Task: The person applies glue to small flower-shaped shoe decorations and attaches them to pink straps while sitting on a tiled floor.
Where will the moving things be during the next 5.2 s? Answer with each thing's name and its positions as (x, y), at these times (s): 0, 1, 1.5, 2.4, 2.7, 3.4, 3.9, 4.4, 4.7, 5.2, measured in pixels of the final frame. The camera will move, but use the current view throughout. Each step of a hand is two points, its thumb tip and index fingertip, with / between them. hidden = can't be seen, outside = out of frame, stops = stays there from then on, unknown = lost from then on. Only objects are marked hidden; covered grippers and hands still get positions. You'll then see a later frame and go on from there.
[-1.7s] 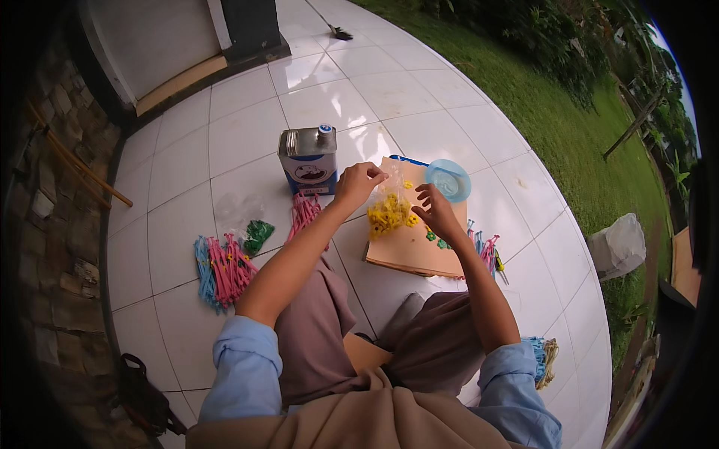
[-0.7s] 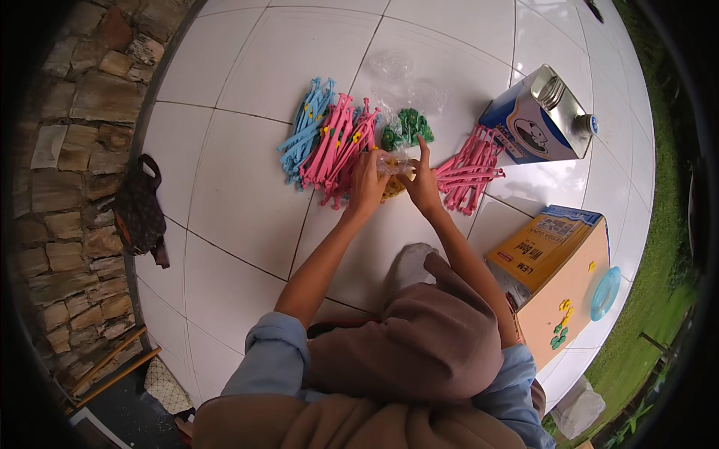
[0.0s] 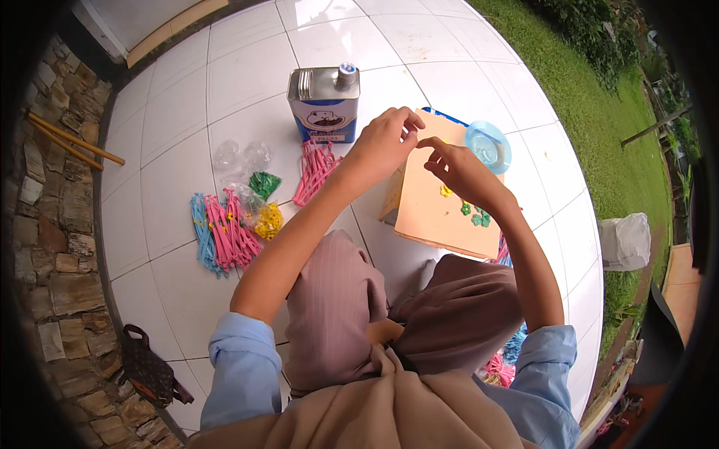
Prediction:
yellow flower decoration: hidden (452, 140) (455, 138) (469, 140) (448, 151) hidden hidden hidden hidden (441, 156)
yellow flower decoration: hidden (452, 188) (452, 188) (452, 188) (452, 188) (448, 190) (447, 189) (490, 166) (489, 163) (439, 179)
left hand: (414, 133)/(416, 125) (449, 134)/(449, 129) (451, 134)/(450, 129) (467, 137)/(458, 125) (447, 145)/(440, 136) (442, 186)/(442, 178) (442, 187)/(441, 179) (464, 165)/(472, 161) (465, 162)/(473, 158) (429, 172)/(434, 170)
right hand: (430, 166)/(424, 149) (498, 169)/(500, 144) (495, 178)/(482, 168) (493, 160)/(481, 141) (502, 160)/(494, 141) (503, 174)/(492, 159) (497, 188)/(491, 174) (502, 186)/(497, 166) (500, 189)/(493, 167) (495, 180)/(484, 165)

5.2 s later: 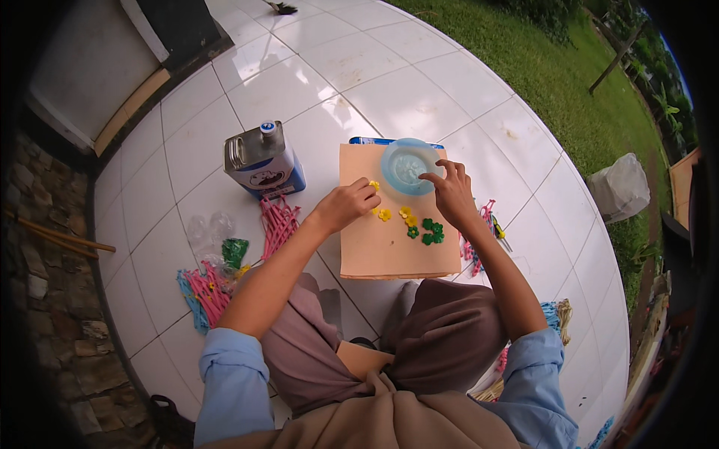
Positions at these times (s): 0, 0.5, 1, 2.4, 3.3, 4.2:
yellow flower decoration: (404, 212) (404, 212) (404, 212) (404, 212) (404, 194) hidden
left hand: (366, 204)/(369, 201) (382, 220)/(383, 210) (383, 207)/(382, 199) (386, 199)/(384, 196) (399, 192)/(396, 191) (408, 225)/(407, 215)
right hand: (441, 188)/(425, 177) (440, 187)/(424, 179) (438, 197)/(420, 185) (440, 186)/(424, 177) (433, 204)/(413, 194) (442, 189)/(427, 177)

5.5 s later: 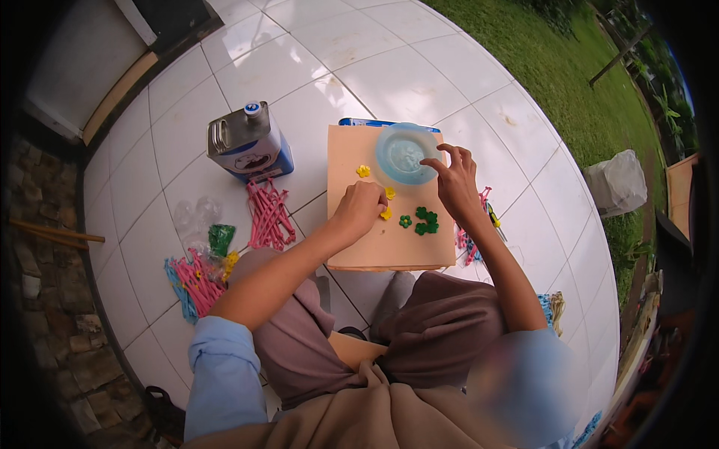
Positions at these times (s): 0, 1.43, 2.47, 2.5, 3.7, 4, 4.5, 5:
green flower decoration: (406, 221) (416, 172) (370, 217) stops
green flower decoration: (421, 212) (421, 212) (404, 181) (401, 178) (402, 175) (412, 180) (417, 181) (410, 204)
left hand: (385, 208)/(382, 204) (394, 183)/(402, 176) (398, 185)/(395, 179) (396, 181)/(393, 175) (395, 174)/(396, 168) (406, 180)/(406, 173) (408, 179)/(410, 174) (406, 194)/(400, 191)
right hand: (445, 176)/(427, 162) (450, 176)/(428, 165) (421, 178)/(429, 162) (425, 173)/(430, 157) (444, 174)/(424, 166) (441, 186)/(424, 182) (445, 183)/(430, 180) (432, 211)/(431, 195)

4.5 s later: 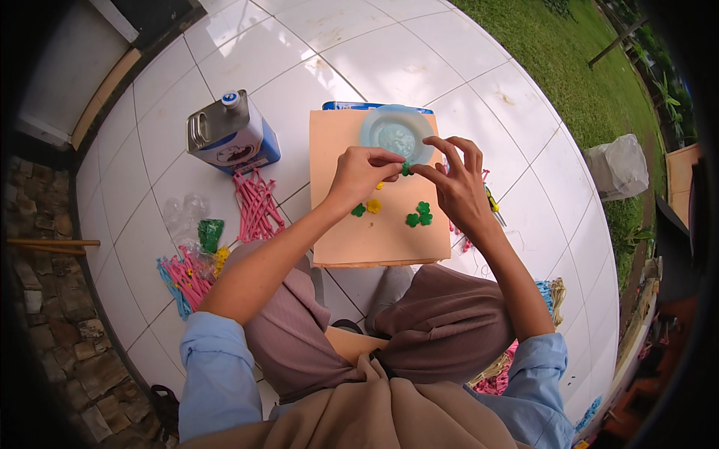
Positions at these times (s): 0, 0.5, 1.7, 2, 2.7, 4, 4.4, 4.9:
green flower decoration: (407, 168) (400, 193) stops
green flower decoration: (422, 208) (421, 207) (383, 151) (385, 151) (395, 161) (397, 209) stops
green flower decoration: (425, 218) (425, 218) (425, 218) (425, 218) (425, 218) (425, 214) (389, 159) (375, 149)
left hand: (397, 166)/(400, 160) (397, 182)/(390, 178) (374, 151)/(378, 142) (375, 150)/(378, 144) (384, 159)/(387, 154) (394, 191)/(391, 184) (389, 166)/(387, 159) (369, 152)/(367, 144)
right hand: (438, 170)/(421, 167) (425, 199)/(423, 182) (432, 162)/(413, 152) (435, 161)/(415, 147) (449, 158)/(429, 146) (425, 216)/(426, 195) (431, 164)/(426, 139) (429, 161)/(411, 152)

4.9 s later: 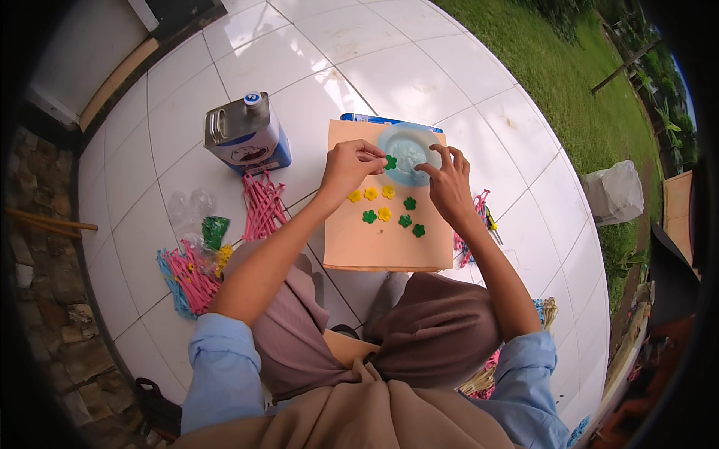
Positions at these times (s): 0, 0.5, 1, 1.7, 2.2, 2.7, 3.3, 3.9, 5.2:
green flower decoration: (390, 162) (401, 164) (425, 190) (425, 199) (426, 205) stops
green flower decoration: (419, 230) (419, 230) (419, 230) (421, 201) (387, 160) (397, 158) (424, 224) stops
left hand: (384, 163)/(382, 156) (393, 163)/(395, 158) (418, 185)/(419, 181) (415, 206)/(416, 198) (385, 160)/(381, 156) (389, 159)/(394, 151) (420, 216)/(422, 211) (203, 177)/(212, 195) (267, 192)/(246, 186)
right hand: (437, 177)/(421, 167) (431, 174)/(411, 163) (461, 204)/(457, 190) (424, 199)/(441, 185) (436, 181)/(421, 166) (427, 170)/(406, 156) (461, 210)/(459, 199) (323, 249)/(327, 231) (280, 188)/(298, 169)

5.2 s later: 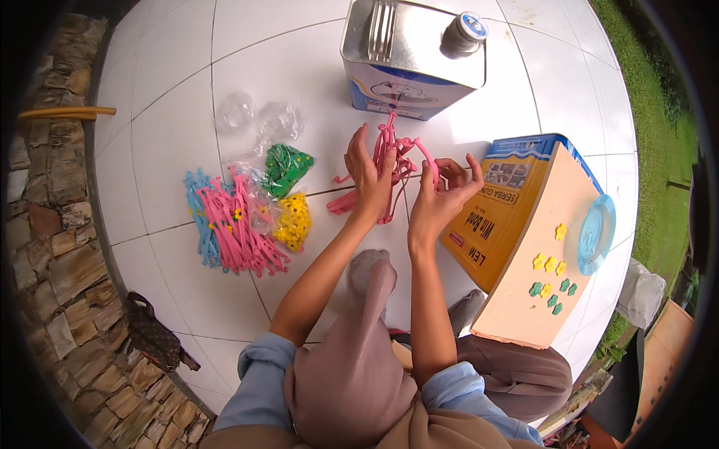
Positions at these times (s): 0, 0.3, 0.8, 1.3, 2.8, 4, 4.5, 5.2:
green flower decoration: (553, 301) (553, 301) (553, 301) (553, 301) (553, 301) (584, 357) (583, 365) (638, 365)
pink sandal strap: (418, 146) (470, 193) (647, 343) (623, 318) (515, 249) (563, 290) (569, 290) (589, 311)
left hand: (395, 153)/(364, 127) (473, 207)/(478, 161) unknown
right hand: (427, 165)/(465, 155) (482, 209)/(549, 185) unknown

